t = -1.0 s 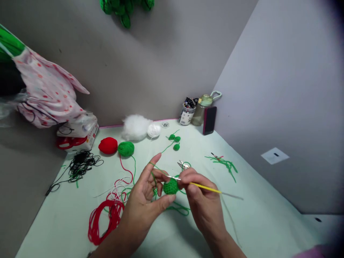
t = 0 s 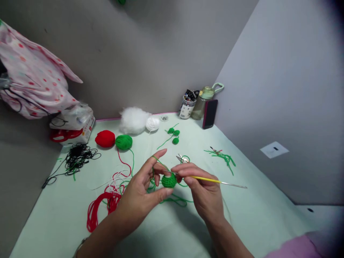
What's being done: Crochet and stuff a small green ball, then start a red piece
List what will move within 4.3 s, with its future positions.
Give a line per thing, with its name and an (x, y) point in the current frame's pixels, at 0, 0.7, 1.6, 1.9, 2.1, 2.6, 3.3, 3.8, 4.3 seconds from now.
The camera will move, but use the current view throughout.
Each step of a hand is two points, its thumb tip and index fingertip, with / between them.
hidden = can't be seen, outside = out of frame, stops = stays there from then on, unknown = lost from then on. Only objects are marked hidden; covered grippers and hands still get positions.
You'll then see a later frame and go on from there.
yellow-handled crochet hook: (209, 180) (200, 168) (203, 180) (209, 198) (211, 180) (202, 234) (228, 211) (208, 170) (211, 208)
small green crochet ball in progress: (169, 181) (168, 182) (164, 181) (165, 179) (168, 184) (168, 180) (172, 185) (166, 187) (174, 187)
left hand: (171, 187)/(165, 151) (166, 186)/(171, 158) (159, 184)/(174, 175) (162, 181)/(170, 160) (163, 187)/(175, 174) (171, 182)/(164, 158) (174, 185)/(171, 156) (168, 193)/(173, 162) (177, 186)/(180, 164)
right hand: (183, 175)/(178, 175) (189, 168)/(182, 172) (178, 181)/(172, 189) (181, 191)/(171, 188) (187, 182)/(179, 186) (178, 190)/(168, 186) (192, 193)/(185, 186) (195, 169)/(189, 177) (182, 186)/(176, 179)

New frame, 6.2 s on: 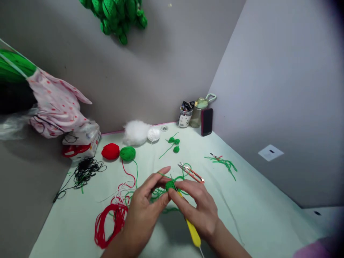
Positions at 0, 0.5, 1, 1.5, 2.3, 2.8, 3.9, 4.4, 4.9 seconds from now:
yellow-handled crochet hook: (192, 230) (219, 194) (213, 182) (208, 171) (207, 173) (210, 188) (208, 174) (216, 189) (208, 186)
left hand: (174, 188)/(170, 167) (173, 189)/(171, 166) (178, 189)/(173, 168) (170, 183)/(174, 171) (177, 196)/(176, 173) (174, 196)/(174, 173) (173, 195)/(174, 170) (172, 186)/(177, 171) (181, 202)/(174, 169)
right hand: (178, 194)/(168, 193) (192, 187)/(183, 187) unknown

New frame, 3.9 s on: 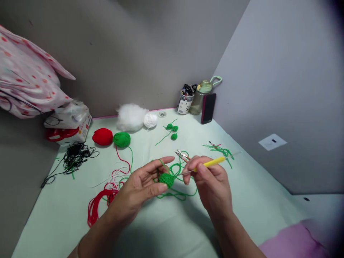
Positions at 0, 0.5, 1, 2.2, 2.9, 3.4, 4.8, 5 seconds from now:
yellow-handled crochet hook: (211, 163) (220, 181) (210, 177) (203, 233) (199, 164) (215, 186) (204, 166) (205, 169)
left hand: (170, 185)/(172, 158) (169, 177)/(175, 160) (178, 193)/(172, 157) (173, 179)/(176, 160) (174, 181)/(170, 155) (167, 174)/(174, 158) (173, 186)/(169, 159) (170, 183)/(167, 158)
right hand: (197, 164)/(188, 171) (192, 173)/(183, 170) (184, 173)/(177, 174) (176, 196)/(167, 196) (184, 167)/(176, 172) (188, 177)/(178, 175) (186, 170)/(178, 176) (183, 172)/(175, 179)

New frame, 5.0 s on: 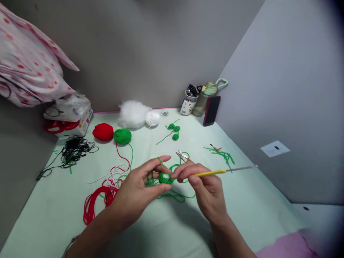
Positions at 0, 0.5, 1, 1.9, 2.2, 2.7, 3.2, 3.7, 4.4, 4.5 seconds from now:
yellow-handled crochet hook: (211, 173) (206, 181) (213, 219) (208, 165) (202, 216) (212, 173) (209, 165) (194, 224) (215, 165) (215, 171)
small green crochet ball in progress: (166, 178) (163, 178) (167, 177) (170, 178) (171, 175) (174, 182) (169, 182) (169, 177) (172, 183) (174, 181)
left hand: (172, 185)/(170, 158) (169, 182)/(169, 159) (174, 176)/(166, 155) (174, 182)/(172, 156) (177, 180)/(178, 160) (176, 185)/(177, 160) (179, 190)/(177, 162) (177, 179)/(172, 157) (177, 185)/(177, 161) (180, 183)/(173, 157)
right hand: (188, 174)/(179, 181) (179, 178)/(171, 183) (177, 190)/(170, 182) (193, 168)/(185, 170) (179, 182)/(173, 177) (194, 171)/(184, 173) (194, 167)/(186, 173) (177, 187)/(167, 185) (204, 166)/(193, 172) (194, 172)/(184, 174)

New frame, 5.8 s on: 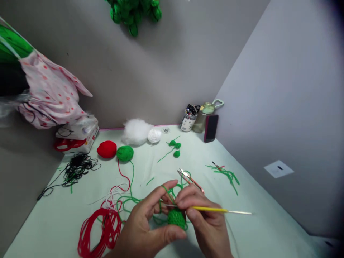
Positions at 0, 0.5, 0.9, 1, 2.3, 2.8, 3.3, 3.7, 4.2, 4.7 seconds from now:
yellow-handled crochet hook: (209, 209) (208, 212) (209, 199) (210, 197) outside outside (228, 250) (225, 213) outside (215, 196)
small green crochet ball in progress: (177, 219) (173, 216) (169, 212) (169, 212) (171, 205) (172, 208) (173, 210) (166, 205) (173, 210) (169, 210)
left hand: (188, 230)/(176, 182) (186, 229)/(174, 179) (179, 222)/(177, 182) (178, 222)/(178, 183) (166, 199)/(169, 179) (179, 208)/(173, 173) (180, 211)/(177, 178) (173, 210)/(170, 171) (179, 211)/(178, 180) (168, 205)/(180, 184)
right hand: (188, 210)/(178, 207) (186, 212)/(178, 207) (196, 199)/(187, 204) (197, 197)/(188, 204) (179, 215)/(170, 210) (181, 219)/(175, 216) (189, 219)/(183, 213) (199, 205)/(189, 207) (182, 218)/(174, 213) (200, 194)/(192, 200)

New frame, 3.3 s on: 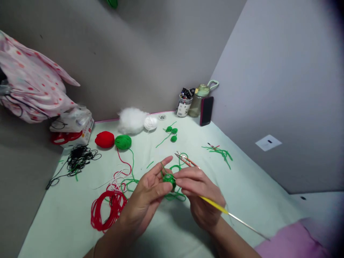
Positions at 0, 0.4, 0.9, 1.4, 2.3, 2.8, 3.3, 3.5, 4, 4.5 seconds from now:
yellow-handled crochet hook: (216, 205) (214, 179) (201, 215) (206, 167) (205, 167) (203, 214) (219, 209) (217, 190) (198, 218) (214, 172)
small green crochet ball in progress: (169, 183) (164, 180) (170, 184) (166, 183) (167, 184) (165, 181) (169, 184) (163, 179) (173, 180) (166, 178)
left hand: (174, 182)/(173, 157) (169, 183)/(166, 153) (175, 183)/(174, 160) (165, 179)/(176, 161) (176, 189)/(172, 161) (175, 181)/(168, 158) (176, 184)/(177, 161) (172, 183)/(168, 157) (176, 181)/(172, 159) (166, 174)/(172, 160)
right hand: (184, 188)/(177, 182) (192, 176)/(183, 178) (178, 188)/(169, 184) (193, 168)/(186, 173) (190, 171)/(183, 177) (175, 188)/(166, 188) (185, 190)/(178, 183) (189, 182)/(181, 180) (173, 188)/(169, 185) (194, 169)/(187, 169)

